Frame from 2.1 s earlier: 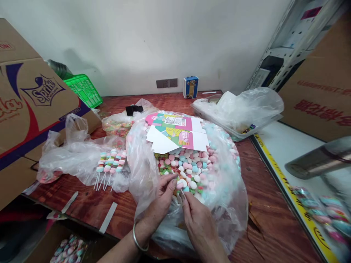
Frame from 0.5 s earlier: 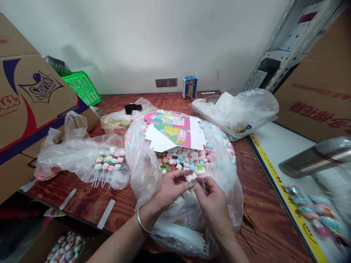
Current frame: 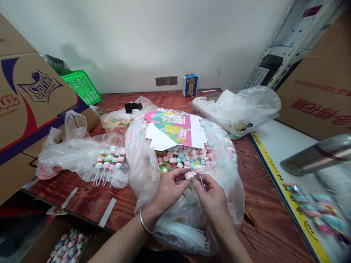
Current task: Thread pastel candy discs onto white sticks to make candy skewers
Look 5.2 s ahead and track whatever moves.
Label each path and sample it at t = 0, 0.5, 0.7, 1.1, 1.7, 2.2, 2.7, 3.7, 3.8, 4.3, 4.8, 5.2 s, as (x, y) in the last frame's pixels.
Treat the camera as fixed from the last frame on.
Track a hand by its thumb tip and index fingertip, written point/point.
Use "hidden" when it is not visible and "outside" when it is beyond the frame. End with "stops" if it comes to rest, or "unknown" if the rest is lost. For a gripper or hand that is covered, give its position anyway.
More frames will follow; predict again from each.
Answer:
candy skewer on white stick: (198, 169) (192, 185) (192, 185) (191, 183) (184, 174) (184, 176) (179, 179) (192, 182) (191, 181) (186, 181) (187, 188) (190, 163)
white-pink candy disc: (189, 175) (179, 166) (180, 167) (184, 169) hidden hidden hidden hidden hidden hidden hidden hidden
left hand: (195, 180)/(193, 170) (183, 167)/(178, 161) (183, 169)/(180, 162) (186, 172)/(186, 164) (161, 170)/(165, 160) (163, 167)/(164, 168) (172, 171)/(171, 171) (176, 165)/(177, 166) (178, 165)/(179, 167) (180, 164)/(180, 164) (182, 174)/(192, 184) (169, 157)/(174, 154)
right hand: (194, 178)/(192, 177) (198, 199)/(194, 192) (198, 198)/(194, 192) (196, 195)/(192, 195) (189, 181)/(190, 186) (191, 185)/(190, 184) (188, 188)/(186, 188) (199, 192)/(197, 197) (198, 192)/(196, 197) (194, 196)/(189, 189) (189, 199)/(185, 204) (185, 171)/(182, 173)

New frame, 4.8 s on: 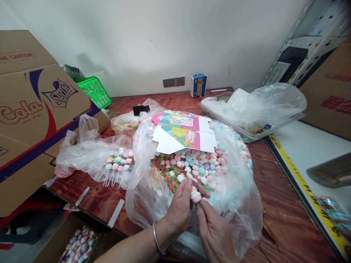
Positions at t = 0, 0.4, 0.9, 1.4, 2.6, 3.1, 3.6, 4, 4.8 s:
candy skewer on white stick: (195, 194) (198, 168) (182, 159) (209, 167) (194, 185) (191, 182) (187, 188) (81, 147) (121, 161)
left hand: (190, 179)/(200, 190) (176, 161)/(181, 158) (176, 159)/(177, 155) (191, 168)/(193, 165) (186, 170)/(186, 163) (183, 165)/(182, 164) (184, 173)/(188, 176) (83, 145)/(81, 136) (127, 157)/(122, 151)
right hand: (197, 206)/(193, 211) (192, 175)/(190, 177) (183, 165)/(182, 166) (193, 174)/(192, 170) (198, 196)/(192, 194) (191, 193)/(188, 198) (185, 206)/(179, 200) (214, 207)/(210, 206) (210, 246)/(203, 235)

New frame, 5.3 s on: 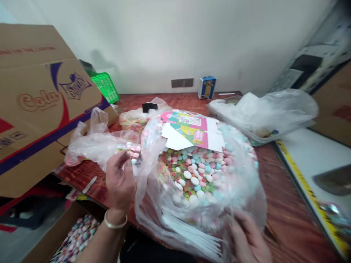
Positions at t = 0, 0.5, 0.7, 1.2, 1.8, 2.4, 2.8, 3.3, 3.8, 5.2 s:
candy skewer on white stick: hidden (210, 204) (206, 201) (212, 161) (230, 181) (213, 180) (213, 183) (206, 184) (192, 168) (194, 168)
blue-white candy disc: hidden hidden hidden hidden (214, 175) (202, 164) (205, 168) (206, 184) hidden hidden
left hand: (133, 164)/(128, 155) (208, 187)/(203, 173) (204, 183)/(198, 167) (203, 167)/(206, 168) (214, 168)/(215, 169) (205, 165)/(202, 163) (208, 169)/(206, 166) (203, 186)/(211, 179) (178, 162)/(182, 161) (182, 162)/(184, 161)

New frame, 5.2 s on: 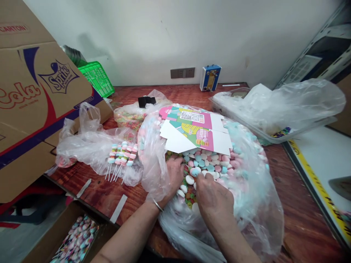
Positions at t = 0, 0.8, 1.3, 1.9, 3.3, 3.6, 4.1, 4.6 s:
candy skewer on white stick: (195, 172) (198, 185) (210, 204) (199, 165) (204, 170) (209, 189) (207, 191) (203, 187)
white-pink candy disc: hidden hidden hidden hidden (196, 174) (187, 165) (192, 169) (194, 171)
left hand: (182, 164)/(184, 163) (195, 175)/(188, 173) (213, 197)/(206, 200) (192, 170)/(195, 172) (202, 176)/(197, 167) (192, 165)/(187, 161) (196, 171)/(193, 164) (198, 174)/(196, 168)
right hand: (204, 180)/(200, 183) (206, 204)/(200, 191) (210, 213)/(202, 213) (202, 171)/(199, 173) (202, 181)/(201, 182) (216, 203)/(211, 200) (214, 206)/(211, 204) (209, 200)/(207, 209)

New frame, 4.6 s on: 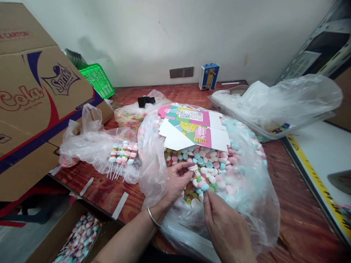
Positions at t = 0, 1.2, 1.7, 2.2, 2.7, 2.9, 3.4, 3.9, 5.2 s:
candy skewer on white stick: (201, 183) (193, 169) (195, 177) (197, 179) (192, 181) (194, 184) (212, 162) (204, 156) (211, 188)
left hand: (197, 171)/(195, 164) (177, 156)/(177, 154) (185, 161)/(181, 160) (186, 163)/(183, 164) (185, 164)/(189, 164) (187, 166)/(195, 173) (199, 157)/(204, 156) (200, 163)/(206, 160) (202, 167)/(197, 158)
right hand: (207, 195)/(206, 204) (200, 179)/(199, 182) (203, 188)/(200, 187) (206, 193)/(203, 193) (200, 196)/(193, 191) (202, 198)/(195, 197) (210, 170)/(205, 171) (210, 163)/(206, 161) (214, 203)/(206, 196)

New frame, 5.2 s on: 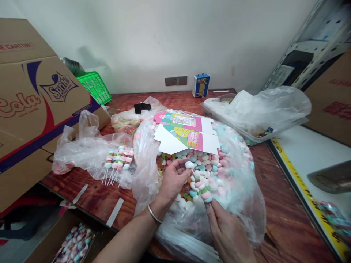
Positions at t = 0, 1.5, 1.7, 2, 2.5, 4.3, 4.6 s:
candy skewer on white stick: (203, 190) (94, 179) (97, 145) (111, 157) hidden (106, 165) (106, 165)
white stick: hidden hidden hidden hidden hidden (233, 225) (209, 195)
blue-white candy disc: (190, 165) (103, 175) (98, 139) (112, 150) hidden hidden hidden
left hand: (195, 170)/(190, 161) (106, 178)/(114, 162) (104, 137)/(102, 134) (116, 149)/(113, 148) (99, 171)/(104, 159) (180, 179)/(184, 177) (163, 181)/(167, 178)
right hand: (206, 204)/(200, 198) (186, 215)/(184, 191) (211, 224)/(205, 221) (200, 237)/(194, 239) (212, 247)/(210, 250) (236, 247)/(229, 239) (200, 197)/(200, 194)

